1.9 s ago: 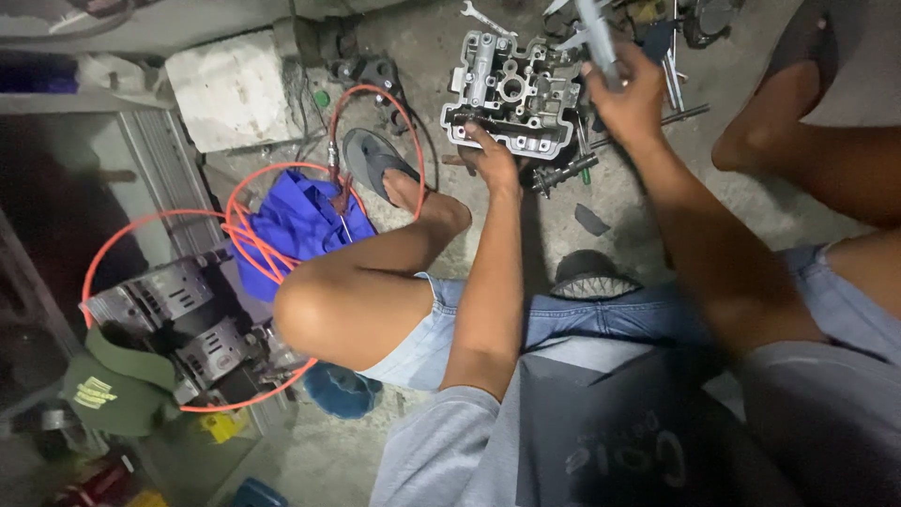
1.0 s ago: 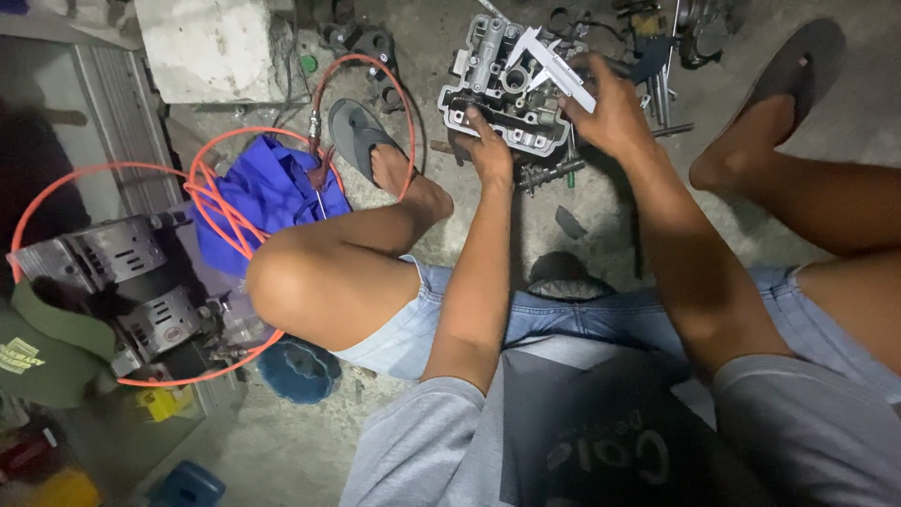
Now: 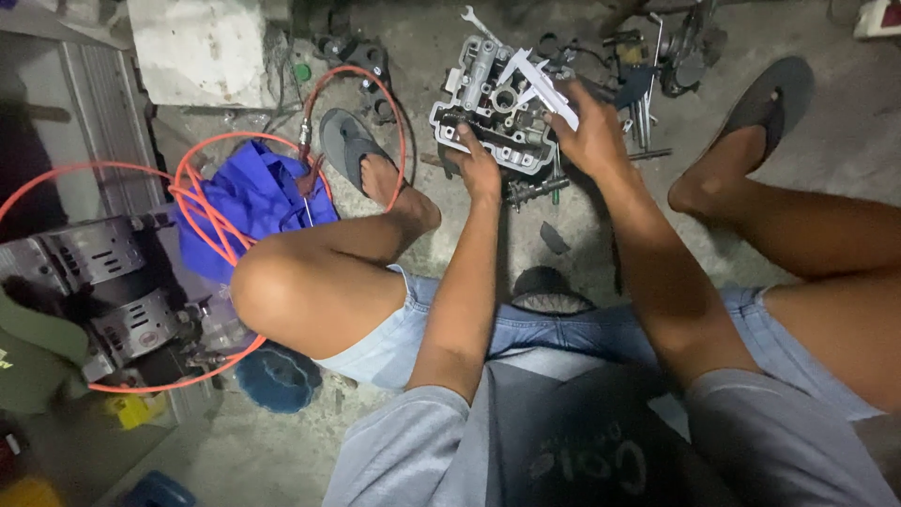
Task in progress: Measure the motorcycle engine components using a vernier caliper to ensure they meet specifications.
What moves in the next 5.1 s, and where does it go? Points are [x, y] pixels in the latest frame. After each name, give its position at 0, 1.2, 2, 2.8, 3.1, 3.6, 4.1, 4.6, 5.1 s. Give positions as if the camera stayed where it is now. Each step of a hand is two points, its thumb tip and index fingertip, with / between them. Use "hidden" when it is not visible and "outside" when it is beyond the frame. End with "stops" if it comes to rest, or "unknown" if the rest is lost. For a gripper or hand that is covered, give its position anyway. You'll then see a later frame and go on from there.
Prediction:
silver vernier caliper: [545, 87] [542, 76] [536, 84] [538, 88] [538, 89] [645, 64] [605, 68] [614, 67] [605, 62]
camshaft with toothed sprocket: [538, 190] [538, 190] [538, 190] [538, 190] [538, 190] [538, 190] [538, 190] [526, 176] [538, 175]
aluminium engine cylinder head: [497, 103] [491, 92] [471, 108] [452, 133] [430, 153] [459, 148] [543, 82] stops
left hand: [459, 127]/[441, 156] [457, 120]/[447, 145] [460, 125]/[447, 151] [455, 129]/[449, 151] [434, 147]/[444, 157] [443, 141]/[451, 138] [501, 167]/[488, 165] [496, 194]/[495, 184] [522, 177]/[513, 172]
right hand: [548, 117]/[571, 80] [549, 113]/[553, 86] [542, 116]/[550, 96] [546, 123]/[550, 85] [562, 137]/[566, 98] [716, 128]/[667, 54] [669, 113]/[628, 42] [657, 99]/[636, 38] [634, 89]/[620, 40]

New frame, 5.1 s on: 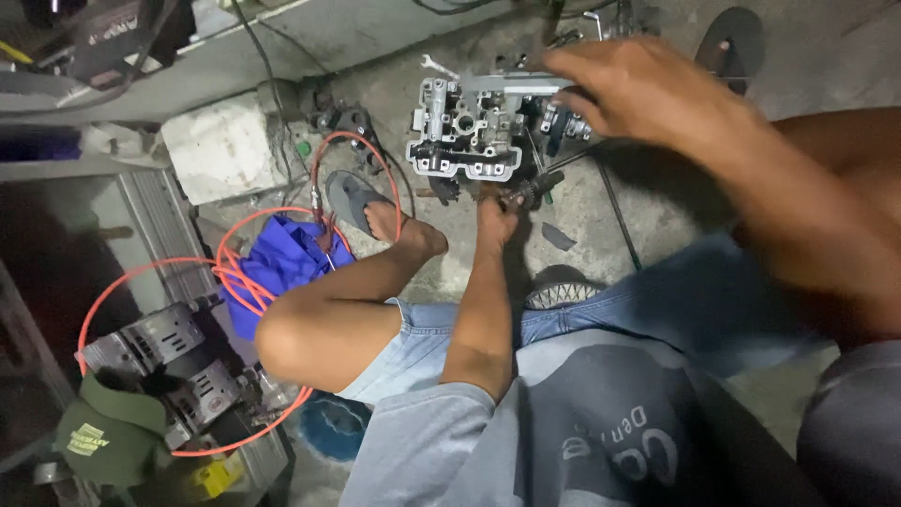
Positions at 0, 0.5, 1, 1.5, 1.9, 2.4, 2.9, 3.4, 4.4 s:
silver vernier caliper: [532, 86] [540, 87] [557, 89] outside outside outside outside outside outside
camshaft with toothed sprocket: [529, 192] [529, 175] [537, 170] [543, 133] [418, 28] outside outside [418, 2] outside
left hand: [517, 198]/[508, 195] [537, 175]/[520, 171] [546, 184]/[523, 164] [497, 126]/[545, 102] [330, 1]/outside outside outside [323, 14]/outside [291, 52]/outside
right hand: [566, 101]/[538, 65] [577, 106]/[558, 71] [587, 110]/[567, 71] [571, 32]/outside outside outside outside outside outside

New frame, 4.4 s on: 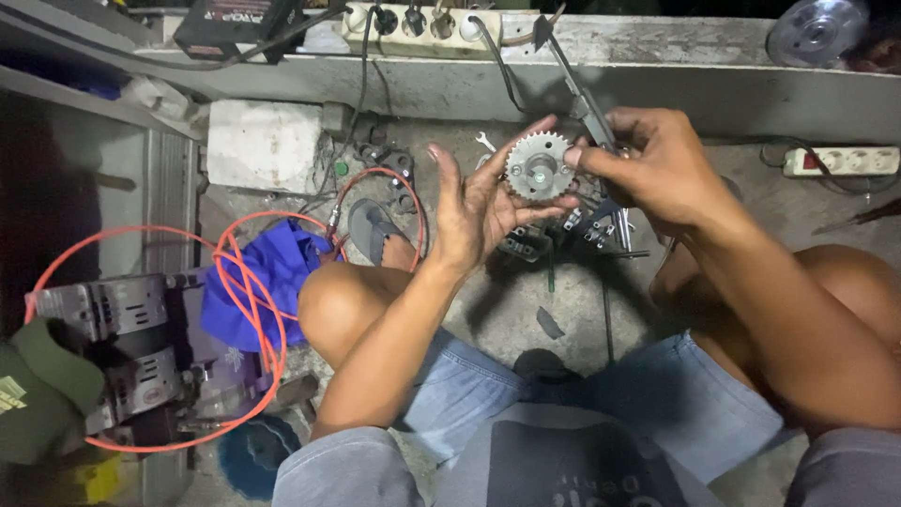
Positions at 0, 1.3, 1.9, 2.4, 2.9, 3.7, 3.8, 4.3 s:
silver vernier caliper: [588, 107] [560, 99] [584, 95] [570, 116] [566, 123] [585, 110] [586, 106] [590, 99]
camshaft with toothed sprocket: [539, 168] [504, 152] [514, 163] [520, 169] [521, 164] [534, 174] stops
left hand: [423, 152]/[546, 124] [478, 143]/[502, 137] [498, 160]/[512, 153] [502, 163]/[518, 154] [503, 159]/[519, 153] [509, 165]/[533, 157] [509, 167]/[535, 160] [504, 166]/[526, 157]
right hand: [570, 158]/[577, 153] [544, 165]/[548, 137] [627, 126]/[620, 63] [604, 151]/[596, 88] [602, 157]/[602, 89] [611, 150]/[627, 74] [609, 147]/[628, 72] [623, 121]/[634, 45]

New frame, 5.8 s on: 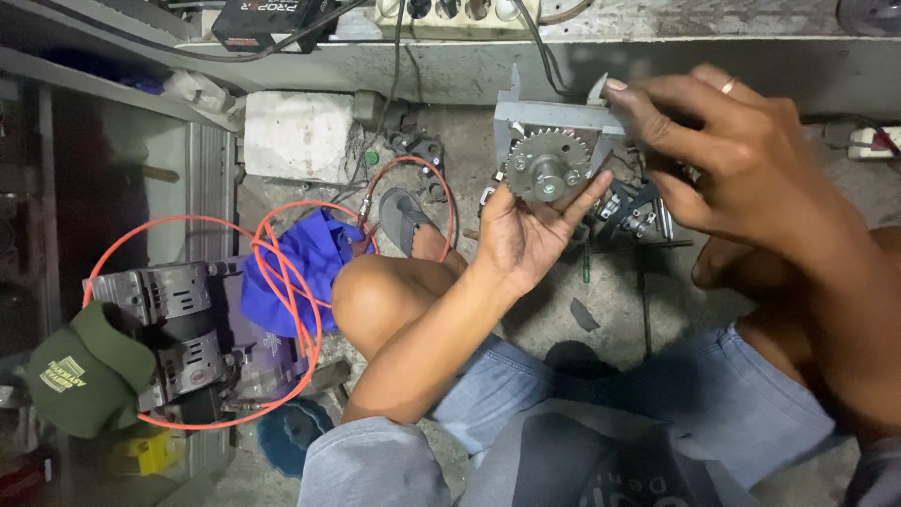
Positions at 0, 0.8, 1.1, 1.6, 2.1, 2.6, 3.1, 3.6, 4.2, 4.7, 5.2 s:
right hand: [665, 157]/[612, 98] [665, 153]/[617, 93] [665, 150]/[613, 93] [675, 154]/[616, 97] [684, 167]/[620, 93] [687, 161]/[629, 97] [668, 153]/[630, 92] [669, 148]/[627, 91] [653, 146]/[619, 94] [643, 139]/[613, 100] [654, 146]/[630, 97]

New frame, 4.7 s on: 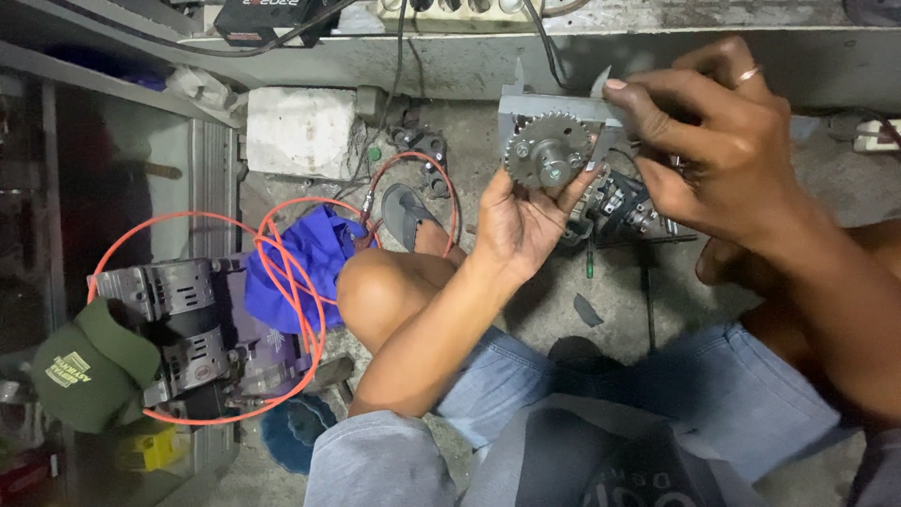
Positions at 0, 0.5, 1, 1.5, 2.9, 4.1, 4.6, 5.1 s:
silver vernier caliper: [598, 111] [602, 106] [613, 109] [616, 107] [618, 110] stops
left hand: [529, 155]/[554, 131] [536, 153]/[551, 140] [540, 153]/[561, 143] stops
right hand: [641, 132]/[610, 92] [652, 139]/[628, 89] [670, 150]/[638, 88] [663, 147]/[636, 88] [670, 147]/[640, 91] [663, 150]/[634, 98] stops

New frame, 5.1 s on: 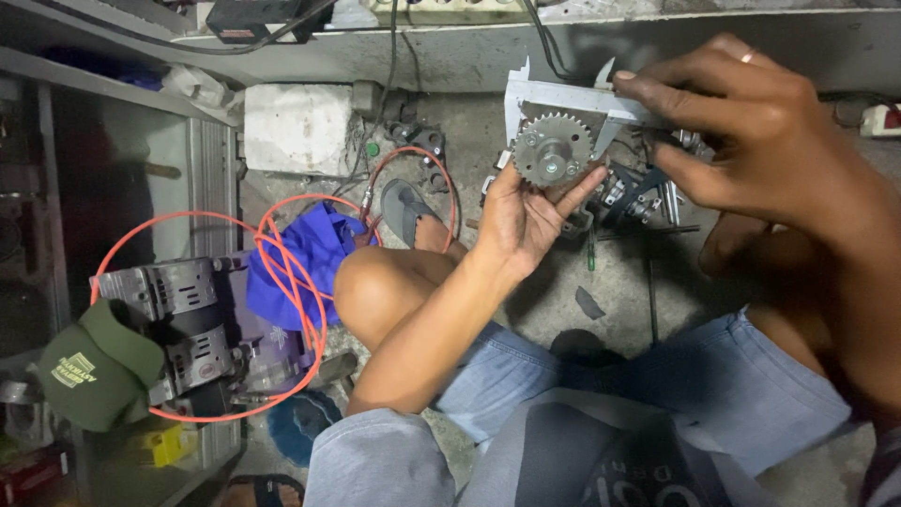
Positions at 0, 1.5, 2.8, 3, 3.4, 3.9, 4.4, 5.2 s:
right hand: [659, 141]/[626, 84] [681, 154]/[621, 84] [687, 132]/[630, 74] [678, 136]/[628, 76] [682, 137]/[630, 80] [668, 143]/[629, 79] [660, 147]/[627, 78] [655, 146]/[623, 78]

